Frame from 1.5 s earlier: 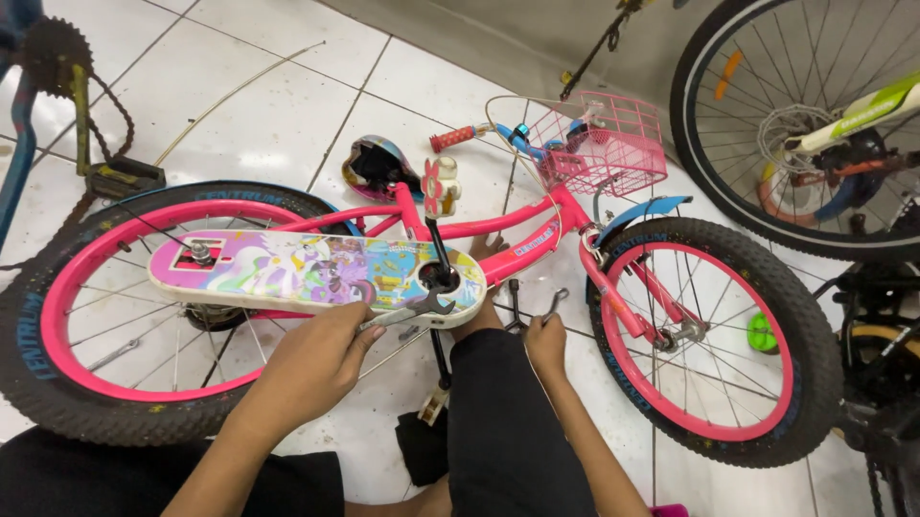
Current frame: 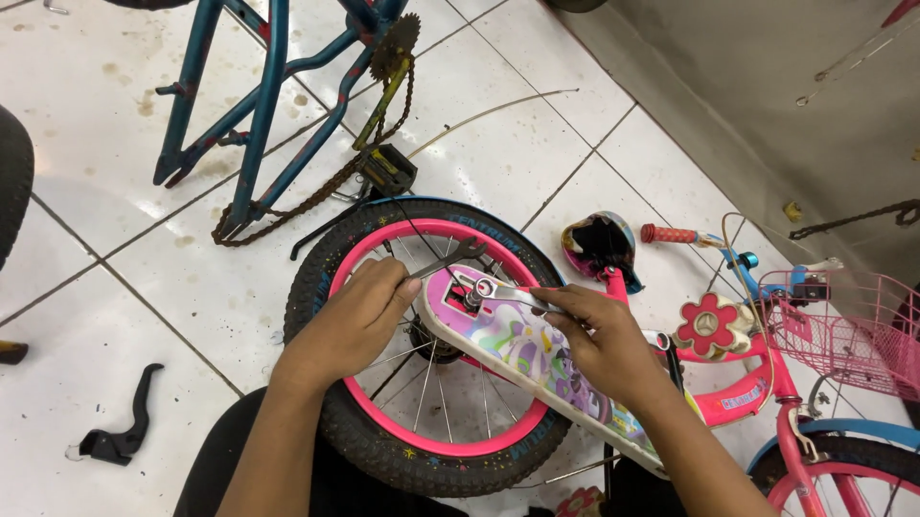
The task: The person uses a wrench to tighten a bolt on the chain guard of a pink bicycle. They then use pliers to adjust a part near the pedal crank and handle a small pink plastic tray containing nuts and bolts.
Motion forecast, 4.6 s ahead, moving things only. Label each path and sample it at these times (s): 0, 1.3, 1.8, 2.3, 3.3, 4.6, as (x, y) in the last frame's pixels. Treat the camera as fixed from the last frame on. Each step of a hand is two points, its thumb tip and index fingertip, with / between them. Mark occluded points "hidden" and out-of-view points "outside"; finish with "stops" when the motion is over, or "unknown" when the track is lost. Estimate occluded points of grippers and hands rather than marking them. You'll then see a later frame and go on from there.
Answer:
dark open-end wrench: (428, 269) (431, 274) (424, 267) (421, 267) (321, 201) (325, 211)
silver ring spanner: (553, 306) (511, 392) (511, 394) (502, 396) (384, 280) (553, 346)
left hand: (413, 280)/(403, 309) (420, 280)/(413, 308) (416, 275)/(397, 305) (417, 281)/(436, 279) (376, 269)/(333, 265) (376, 227)/(353, 256)
right hand: (545, 313)/(528, 292) (488, 353)/(466, 348) (522, 385)/(460, 337) (462, 382)/(481, 350) (426, 315)/(422, 283) (532, 354)/(516, 347)

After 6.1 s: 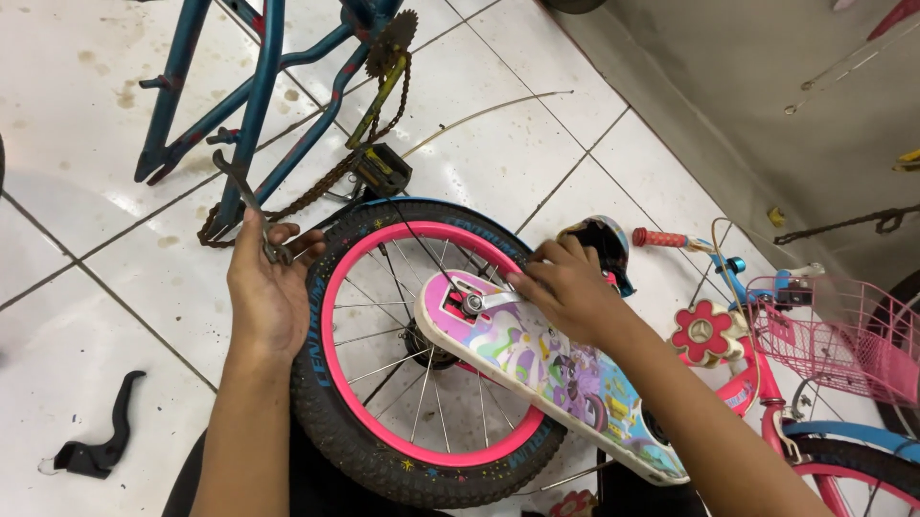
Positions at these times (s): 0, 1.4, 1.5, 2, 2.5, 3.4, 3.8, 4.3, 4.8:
dark open-end wrench: (252, 205) (260, 204) (261, 203) (264, 207) (252, 209) (278, 206) stops
silver ring spanner: (543, 292) (548, 302) (553, 309) (431, 390) (509, 263) (372, 290) (550, 313) (372, 318) (541, 321)
left hand: (240, 210)/(272, 241) (234, 213)/(276, 246) (234, 214)/(277, 247) (249, 212)/(278, 236) (226, 212)/(268, 242) (282, 222)/(303, 251) (266, 218)/(286, 253) stops
right hand: (513, 281)/(531, 291) (533, 309)/(554, 319) (548, 339)/(553, 313) (458, 399)/(425, 365) (460, 261)/(482, 262) (443, 359)/(390, 282) (527, 319)/(499, 250) (514, 353)/(436, 282) (503, 319)/(469, 263)

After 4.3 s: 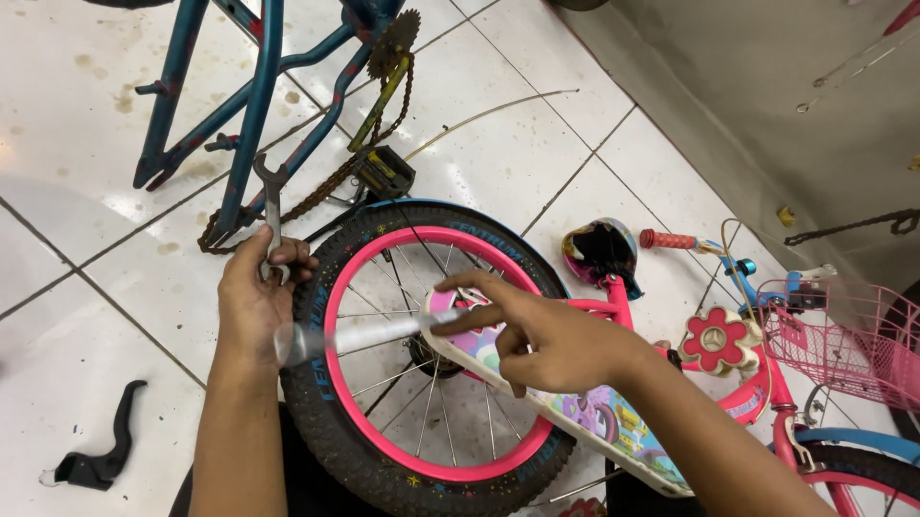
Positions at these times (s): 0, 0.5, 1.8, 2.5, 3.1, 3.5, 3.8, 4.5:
dark open-end wrench: (273, 218) (272, 219) (419, 274) (411, 269) (442, 276) stops
silver ring spanner: (374, 332) (548, 332) (527, 365) (535, 398) (581, 351) (558, 364) (558, 361) (585, 363)
left hand: (265, 230)/(285, 265) (260, 227)/(286, 261) (415, 285)/(399, 328) (441, 322)/(404, 300) (451, 363)/(421, 318) (453, 334)/(433, 295) (454, 337)/(431, 295) (448, 321)/(425, 309)
right hand: (521, 369)/(439, 293) (509, 330)/(473, 271) (497, 351)/(506, 355) (512, 337)/(502, 341) (531, 407)/(537, 315) (506, 402)/(520, 328) (495, 404)/(522, 327) (548, 345)/(541, 322)

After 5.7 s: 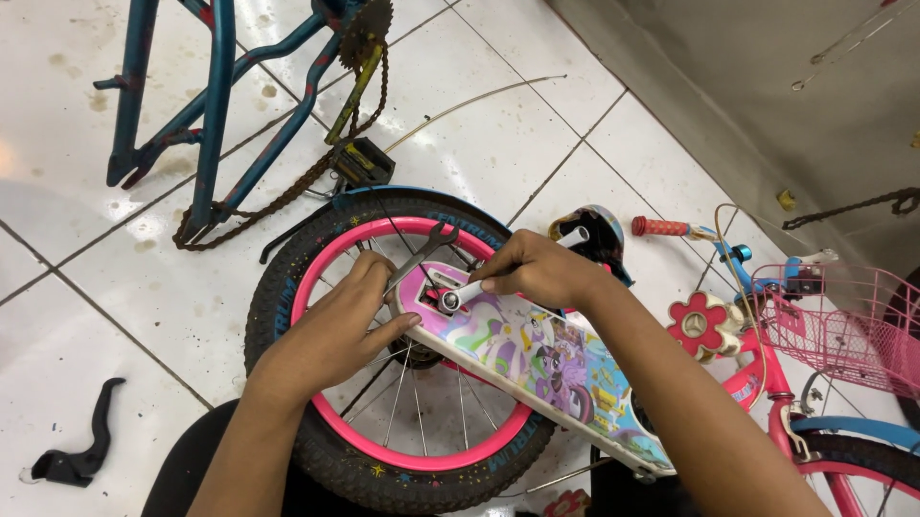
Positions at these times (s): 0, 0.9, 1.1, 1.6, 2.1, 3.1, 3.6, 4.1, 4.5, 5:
silver ring spanner: (515, 269) (516, 273) (526, 291) (536, 310) (527, 275) (527, 293) (556, 271) (531, 288) (526, 288) (510, 264)
left hand: (415, 317)/(388, 309) (425, 347)/(383, 308) (426, 348)/(386, 308) (428, 350)/(381, 308) (432, 344)/(381, 309) (424, 338)/(381, 304) (428, 342)/(380, 309) (433, 343)/(382, 312) (427, 328)/(381, 301) (430, 330)/(392, 306)
right hand: (482, 286)/(462, 279) (480, 294)/(489, 286) (484, 301)/(496, 301) (479, 305)/(501, 315) (478, 287)/(494, 291) (475, 302)/(493, 306) (500, 257)/(519, 281) (471, 298)/(494, 308) (473, 282)/(506, 311) (468, 275)/(496, 290)

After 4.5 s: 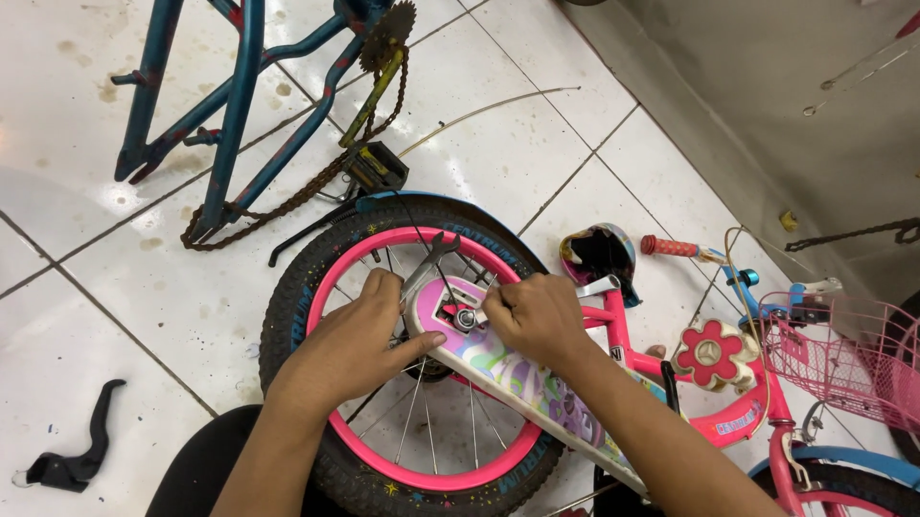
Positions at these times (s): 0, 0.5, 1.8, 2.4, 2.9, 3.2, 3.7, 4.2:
dark open-end wrench: (415, 276) (427, 272) (441, 269) (428, 266) (420, 267) stops
silver ring spanner: (540, 302) (526, 276) (504, 260) (519, 264) (536, 276) (545, 295) (549, 280) (548, 278)
left hand: (444, 342)/(396, 311) (448, 344)/(406, 316) (441, 348)/(422, 301) (446, 351)/(411, 303) (402, 309)/(398, 310) (373, 321)/(390, 310) (388, 321)/(396, 314) (399, 321)/(400, 316)
right hand: (487, 293)/(519, 323) (483, 286)/(510, 302) (530, 194)/(517, 203) (555, 211)/(548, 223) (540, 283)/(568, 252) (549, 291)/(581, 278) (589, 237)/(596, 232) (561, 257)/(534, 253)

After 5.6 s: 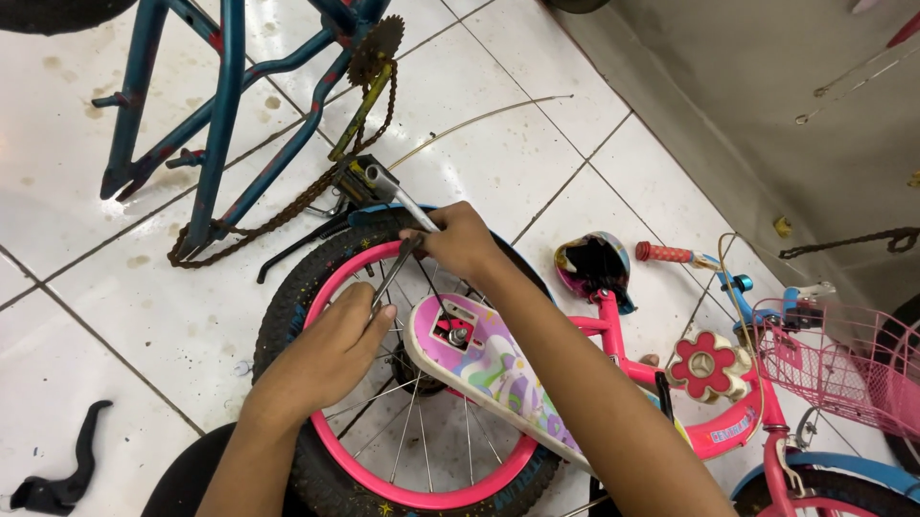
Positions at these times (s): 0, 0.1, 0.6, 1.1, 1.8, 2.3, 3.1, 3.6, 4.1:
dark open-end wrench: (388, 280) (389, 281) (387, 282) (394, 286) (391, 288) (396, 285) (396, 288) (405, 315) outside
silver ring spanner: (427, 224) (442, 224) (427, 238) (512, 231) (539, 261) (530, 263) (536, 263) (570, 330) outside
left hand: (386, 311)/(371, 332) (385, 313)/(372, 335) (386, 314)/(372, 334) (433, 369)/(378, 333) (410, 339)/(381, 327) (423, 342)/(377, 339) (421, 341)/(376, 341) (409, 334)/(382, 353) outside
right hand: (404, 235)/(409, 242) (410, 242)/(421, 242) (403, 265)/(406, 269) (489, 261)/(499, 241) (500, 286)/(520, 264) (494, 293)/(518, 274) (493, 279)/(534, 278) (563, 338)/(559, 332) outside

